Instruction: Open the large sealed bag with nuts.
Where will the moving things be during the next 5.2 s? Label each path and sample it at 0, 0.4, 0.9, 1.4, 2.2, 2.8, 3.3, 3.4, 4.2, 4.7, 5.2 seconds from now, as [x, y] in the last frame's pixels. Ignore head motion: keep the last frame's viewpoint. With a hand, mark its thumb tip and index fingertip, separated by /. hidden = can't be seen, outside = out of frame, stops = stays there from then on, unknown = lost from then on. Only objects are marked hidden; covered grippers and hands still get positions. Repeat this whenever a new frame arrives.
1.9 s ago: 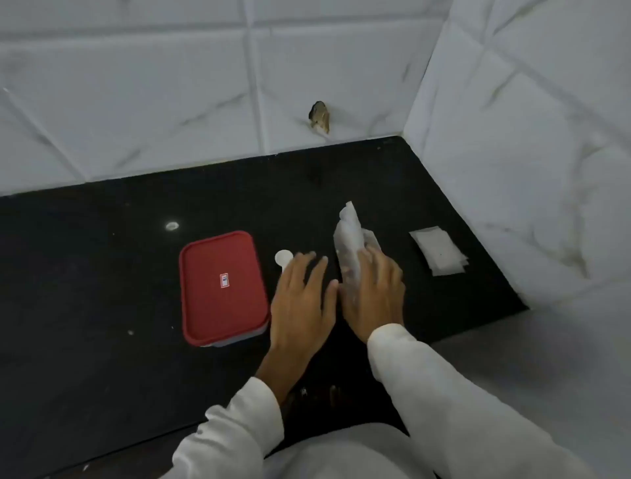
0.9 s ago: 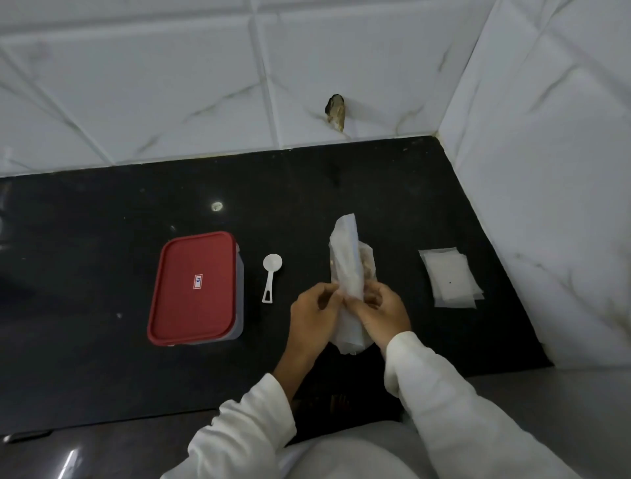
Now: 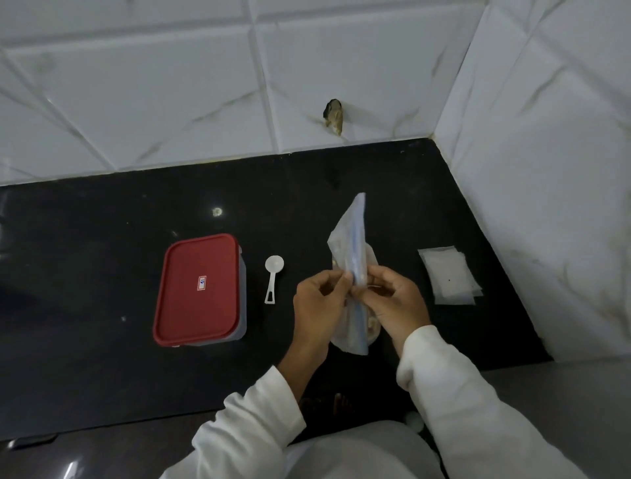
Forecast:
large zip bag of nuts: [353, 275] [352, 272] [354, 271] [354, 273] [358, 276] [356, 261] [355, 267] [354, 268] [352, 263] [350, 267] [349, 270]
left hand: [350, 275]/[353, 277] [349, 272]/[349, 265] [348, 251]/[345, 249] [348, 238]/[352, 243] [350, 237]/[358, 254] [297, 217]/[306, 227] [312, 244]/[312, 245] [310, 249]/[307, 244] [322, 267]/[332, 273] [313, 262]/[334, 263] [282, 241]/[301, 251]
right hand: [352, 286]/[356, 267] [354, 273]/[357, 254] [356, 269]/[352, 250] [351, 263]/[352, 241] [357, 257]/[351, 238] [412, 234]/[413, 221] [396, 250]/[411, 231] [403, 255]/[406, 237] [394, 280]/[397, 264] [382, 278]/[370, 271] [403, 247]/[397, 248]

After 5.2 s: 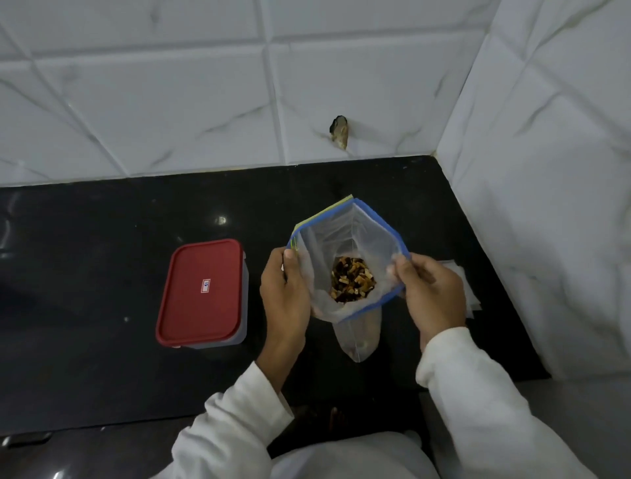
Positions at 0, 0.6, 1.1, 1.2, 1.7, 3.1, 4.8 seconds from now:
large zip bag of nuts: [350, 277] [355, 280] [351, 283] [351, 283] [351, 282] [339, 287] [350, 282]
left hand: [286, 247]/[304, 257] [323, 217]/[312, 199] [331, 233]/[345, 235] [337, 226]/[344, 232] [347, 208]/[359, 218] [339, 237]/[335, 217] [319, 264]/[329, 270]
right hand: [402, 256]/[397, 257] [375, 236]/[391, 217] [385, 231]/[370, 231] [378, 212]/[368, 223] [365, 213]/[358, 224] [352, 240]/[369, 218] [393, 264]/[389, 276]

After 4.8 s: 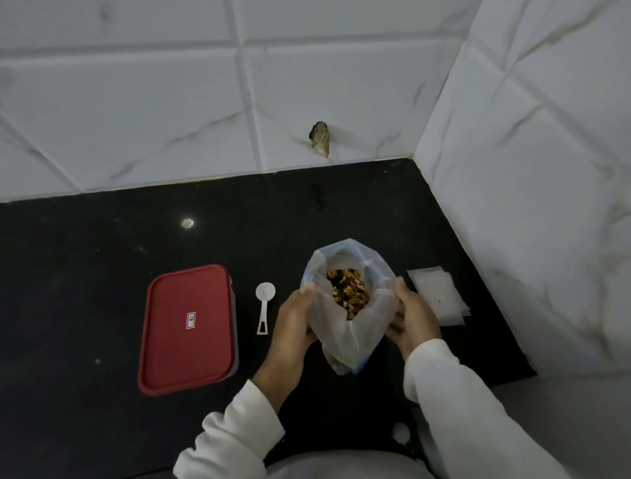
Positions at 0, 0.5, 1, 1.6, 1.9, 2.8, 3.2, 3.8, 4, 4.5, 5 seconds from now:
large zip bag of nuts: [348, 303] [347, 301] [351, 312] [351, 302] [346, 316] [341, 318] [345, 314] [347, 326] [350, 328] stops
left hand: [315, 289]/[326, 292] [312, 315]/[318, 302] [331, 327]/[336, 333] [325, 340]/[330, 318] [308, 325]/[317, 336] [286, 340]/[296, 339] [302, 327]/[303, 323] [303, 319]/[299, 302] [338, 301]/[320, 275] [328, 279]/[330, 279] [338, 275]/[338, 275]
right hand: [391, 282]/[385, 293] [379, 314]/[376, 307] [373, 311]/[371, 318] [370, 339]/[367, 321] [398, 325]/[380, 335] [383, 330]/[384, 331] [383, 307]/[378, 311] [412, 292]/[403, 294] [355, 308]/[371, 272] [355, 282]/[357, 287] [354, 290]/[349, 272]

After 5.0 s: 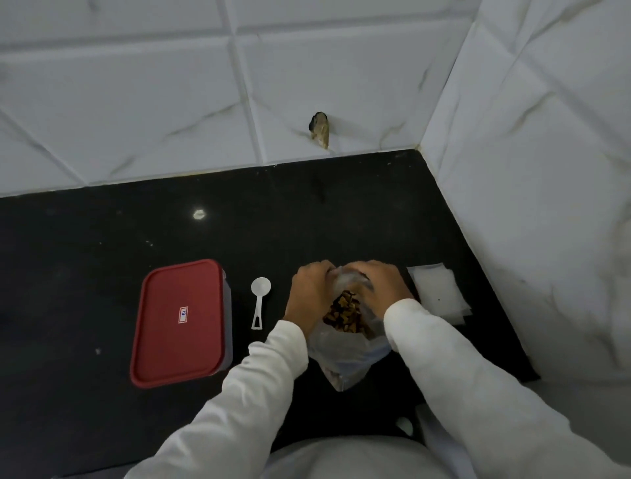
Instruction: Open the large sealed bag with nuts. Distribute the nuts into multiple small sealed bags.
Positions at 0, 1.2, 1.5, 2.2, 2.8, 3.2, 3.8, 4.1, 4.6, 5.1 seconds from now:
large zip bag of nuts: [347, 324] [344, 313] [349, 312] [347, 309] [352, 299] [353, 310] [349, 305] [343, 311] [350, 308] [350, 306]
left hand: [334, 272]/[334, 272] [316, 276]/[319, 280] [342, 322]/[302, 318] [323, 339]/[327, 329] [347, 343]/[342, 335] [341, 335]/[309, 332] [310, 309]/[315, 305] [311, 318]/[311, 315] [326, 315]/[319, 316] [442, 298]/[435, 284]
right hand: [350, 287]/[345, 269] [367, 279]/[362, 274] [357, 319]/[387, 310] [368, 337]/[363, 315] [369, 351]/[361, 325] [385, 337]/[384, 331] [386, 300]/[378, 304] [378, 295]/[374, 296] [384, 289]/[383, 287] [449, 300]/[463, 286]

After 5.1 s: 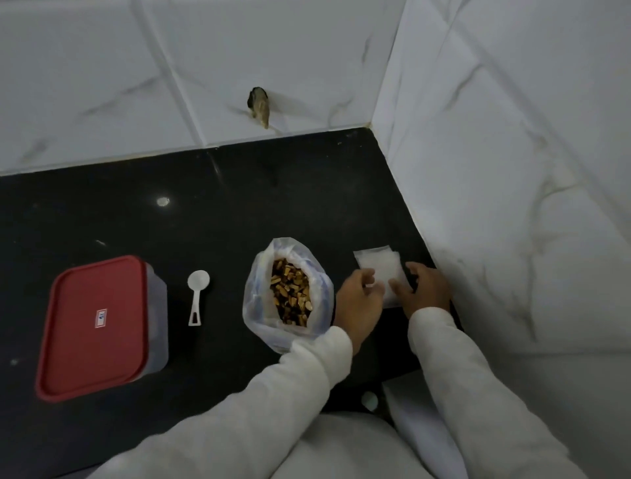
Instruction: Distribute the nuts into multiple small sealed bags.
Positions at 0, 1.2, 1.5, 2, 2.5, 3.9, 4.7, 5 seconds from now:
small clear zip bag: [382, 274] [299, 280] [234, 305] [190, 336] [169, 340] [224, 302] [211, 295] [190, 305]
left hand: [380, 282]/[375, 268] [266, 257]/[285, 273] [210, 300]/[222, 297] [152, 322]/[178, 324] [159, 327]/[174, 331] [211, 297]/[206, 304] [180, 279]/[210, 264] [175, 285]/[210, 283]
right hand: [393, 283]/[407, 268] [335, 299]/[339, 295] [266, 331]/[271, 326] [228, 357]/[223, 356] [150, 369]/[175, 337] [228, 302]/[250, 279] [214, 288]/[217, 280] [179, 282]/[194, 287]

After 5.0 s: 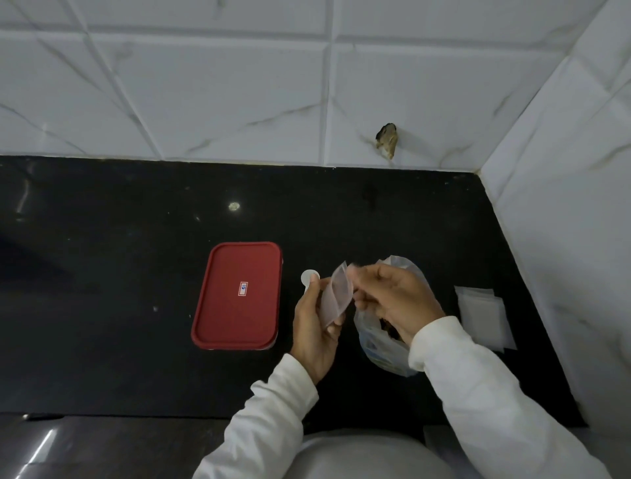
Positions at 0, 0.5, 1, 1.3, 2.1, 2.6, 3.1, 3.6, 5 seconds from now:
small clear zip bag: [336, 294] [284, 278] [302, 285] [340, 288] [369, 300] [360, 304] [358, 303] [356, 306] [352, 306]
white plastic measuring spoon: [309, 281] [309, 282] [343, 270] [425, 309] [399, 317] [413, 310] [405, 297] [391, 305] [407, 318]
left hand: [321, 275]/[343, 281] [264, 258]/[295, 274] [284, 267]/[317, 279] [325, 268]/[353, 283] [347, 286]/[376, 298] [347, 287]/[369, 294] [351, 288]/[368, 293] [348, 288]/[359, 292] [346, 292]/[361, 299]
right hand: [349, 271]/[348, 279] [301, 295]/[316, 294] [335, 277]/[342, 287] [424, 313]/[426, 311] [399, 322]/[399, 324] [420, 313]/[416, 313] [414, 300]/[409, 299] [395, 304]/[392, 298] [408, 320]/[403, 317]

